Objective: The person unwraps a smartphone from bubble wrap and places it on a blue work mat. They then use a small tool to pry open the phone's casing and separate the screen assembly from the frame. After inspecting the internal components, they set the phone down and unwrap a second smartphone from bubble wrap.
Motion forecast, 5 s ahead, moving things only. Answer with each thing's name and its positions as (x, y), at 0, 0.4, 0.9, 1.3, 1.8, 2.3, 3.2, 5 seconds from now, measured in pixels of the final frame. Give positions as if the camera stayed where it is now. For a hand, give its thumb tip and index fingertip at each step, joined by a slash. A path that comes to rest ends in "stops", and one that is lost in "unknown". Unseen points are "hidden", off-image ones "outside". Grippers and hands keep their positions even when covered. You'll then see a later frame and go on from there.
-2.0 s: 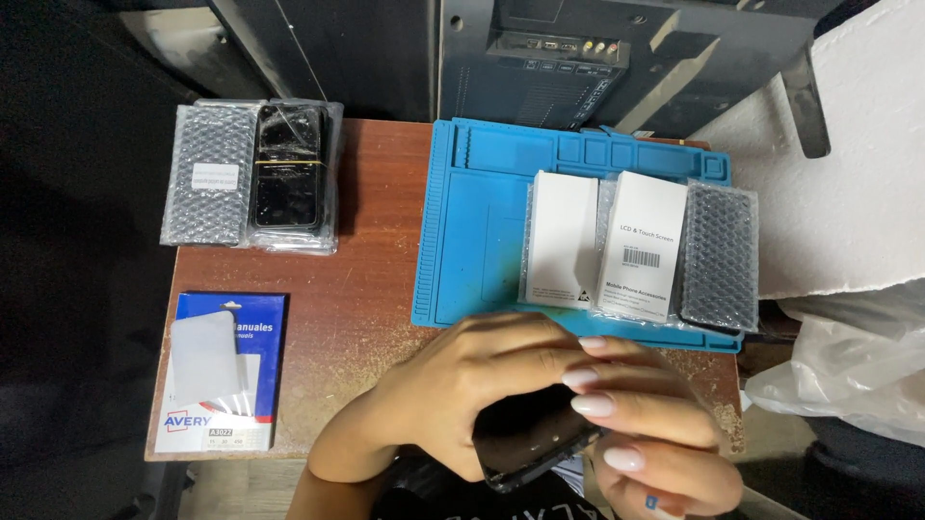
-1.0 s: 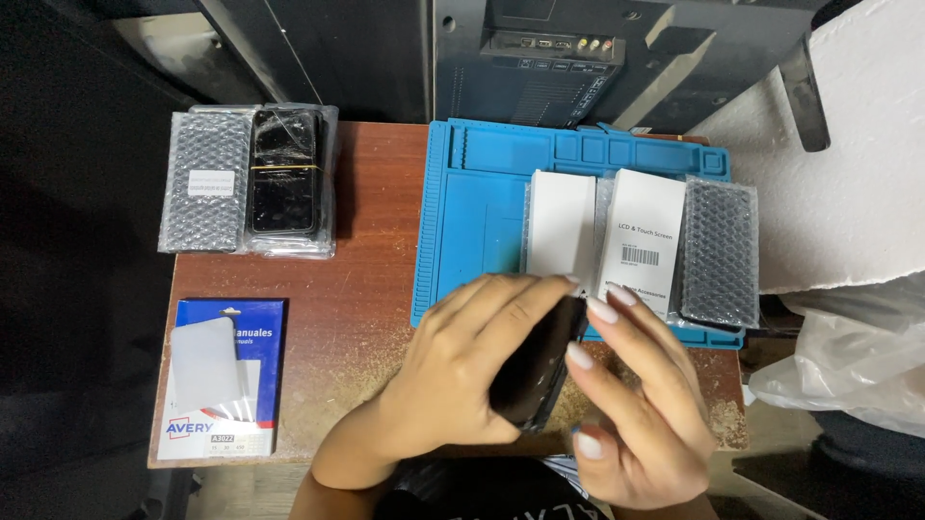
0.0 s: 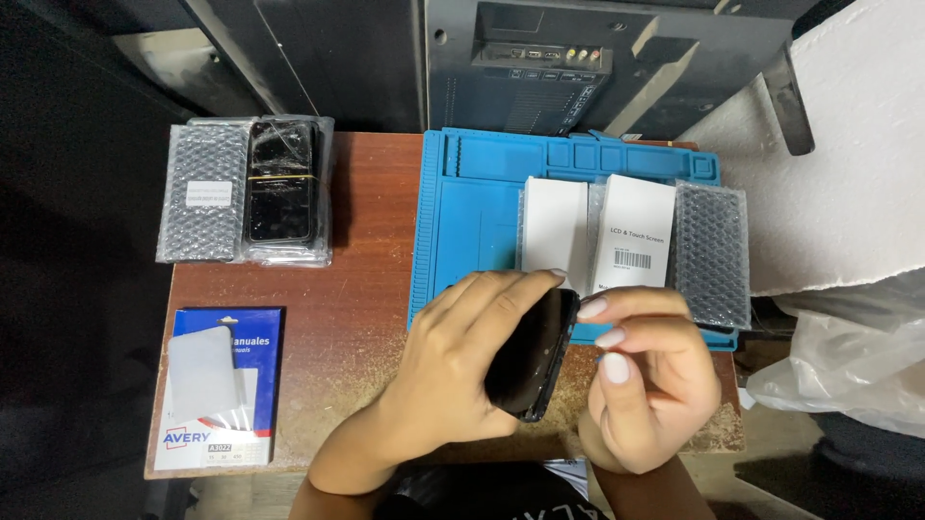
black smartphone: (529, 354) (533, 355) (532, 357) (534, 357) (529, 354) (521, 363) (523, 395) (513, 327)
left hand: (549, 369)/(554, 279) (542, 379)/(555, 284) (537, 383)/(552, 284) (533, 375)/(550, 284) (529, 378)/(546, 281) (546, 377)/(559, 297) (550, 428)/(592, 379) (518, 340)/(538, 304)
right hand: (618, 355)/(612, 341) (601, 343)/(598, 334) (590, 346)/(590, 337) (586, 346)/(587, 340) (578, 354)/(579, 341) (582, 377)/(569, 348) (546, 414)/(565, 392) (644, 353)/(658, 356)

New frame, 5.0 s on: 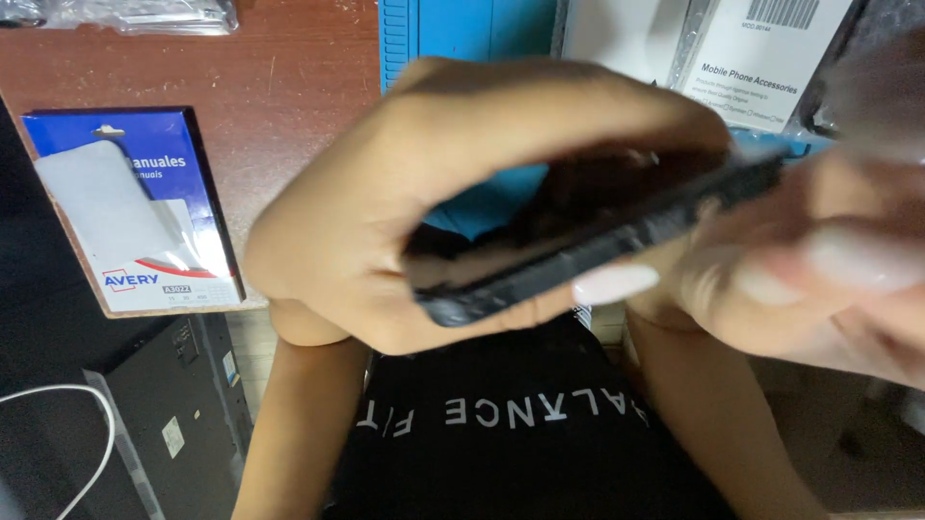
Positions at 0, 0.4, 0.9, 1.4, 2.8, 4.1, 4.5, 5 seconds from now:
black smartphone: (593, 231) (542, 216) (454, 325) (489, 343) (540, 391) (530, 349) (525, 340) (521, 324)
small blue pry tool: hidden hidden hidden hidden (562, 336) hidden hidden (555, 366)
left hand: (605, 270)/(657, 173) (537, 243)/(581, 142) (517, 342)/(550, 254) (521, 330)/(554, 314) (551, 428)/(575, 399) (529, 406)/(535, 394) (530, 391)/(532, 387) (532, 375)/(543, 366)
right hand: (837, 260)/(846, 254) (526, 288)/(531, 288) (507, 301)/(505, 289) (609, 382)/(567, 361) (560, 380)/(570, 334) (566, 375)/(577, 347) (569, 377)/(573, 358) (571, 371)/(573, 362)

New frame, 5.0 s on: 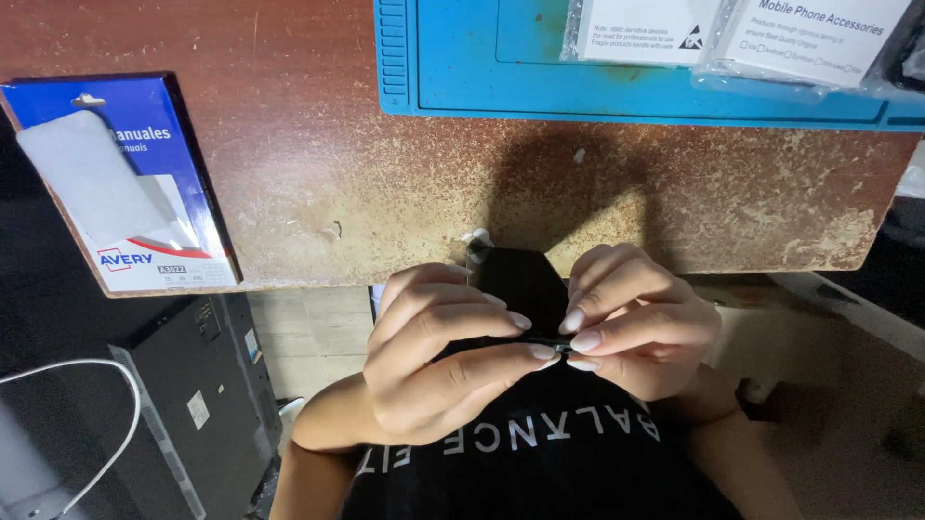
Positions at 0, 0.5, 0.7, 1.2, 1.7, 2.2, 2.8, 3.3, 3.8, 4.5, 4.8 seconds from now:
black smartphone: (522, 299) (531, 283) (534, 280) (536, 276) (539, 273) (537, 275) (537, 271) (542, 275) (525, 285) stops
small blue pry tool: (561, 348) (565, 338) (569, 336) (570, 336) (574, 334) (570, 334) (570, 331) (569, 328) (561, 340) stops
left hand: (531, 359)/(544, 348) (540, 348)/(551, 333) (542, 343)/(556, 330) (526, 342)/(557, 334) (536, 340)/(565, 334) (549, 340)/(562, 330) (544, 340)/(572, 332) (556, 344)/(556, 320) (546, 359)/(550, 327) stops
right hand: (580, 355)/(582, 345) (585, 346)/(590, 337) (586, 344)/(591, 338) (586, 342)/(591, 339) (586, 336)/(588, 335) (578, 334)/(585, 326) (587, 334)/(584, 329) (601, 338)/(591, 330) (599, 353)/(578, 349) (597, 366)/(581, 361) (588, 367)/(587, 359)

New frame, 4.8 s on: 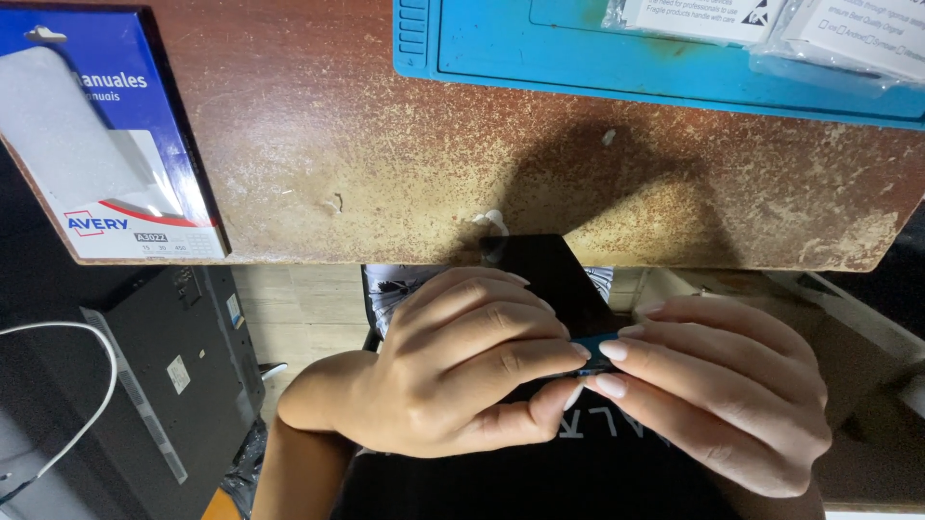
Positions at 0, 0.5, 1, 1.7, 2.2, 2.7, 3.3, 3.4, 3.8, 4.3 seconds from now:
left hand: (580, 389)/(576, 357) (586, 390)/(578, 358) (583, 386)/(586, 355) (583, 380)/(583, 360) (582, 387)/(587, 359) (568, 388)/(586, 359) (557, 386)/(579, 356) stops
right hand: (608, 388)/(607, 379) (608, 384)/(606, 380) (610, 387)/(606, 379) (609, 388)/(607, 384) (603, 382)/(608, 386) (599, 383)/(597, 387) (602, 379)/(592, 377) (600, 378)/(597, 381) (597, 370)/(592, 379) (596, 370)/(596, 381)

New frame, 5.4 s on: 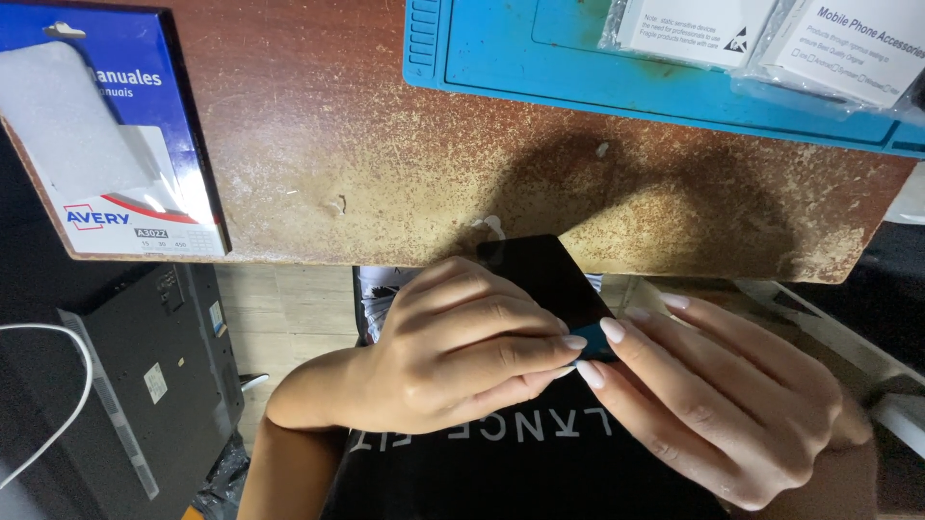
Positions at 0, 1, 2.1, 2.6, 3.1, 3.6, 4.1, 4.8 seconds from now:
small blue pry tool: (584, 355) (580, 363) (580, 366) (581, 366) (580, 365) (582, 373) (579, 377) hidden
right hand: (619, 378)/(589, 361) (592, 393)/(590, 384) (603, 398)/(593, 388) (622, 405)/(590, 376) (623, 430)/(592, 378) (632, 418)/(603, 382) (603, 410)/(597, 387) (580, 409)/(580, 384)

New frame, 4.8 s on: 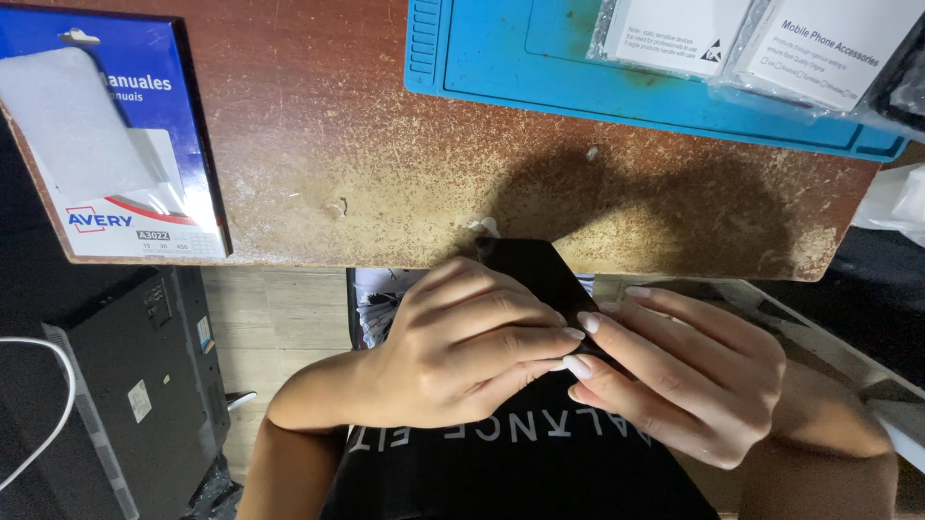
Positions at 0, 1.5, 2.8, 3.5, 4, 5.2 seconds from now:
black smartphone: (538, 292) (553, 292) (562, 289) (566, 291) (565, 288) (560, 296)
left hand: (560, 362)/(573, 338) (557, 365)/(580, 352) (568, 357)/(582, 345) (558, 356)/(577, 339) (560, 359)/(582, 342) (561, 336)/(557, 303)
right hand: (583, 390)/(582, 365) (579, 338)/(601, 323) (606, 330)/(605, 339) (621, 350)/(604, 340) (627, 357)/(605, 341) (622, 360)/(603, 342)

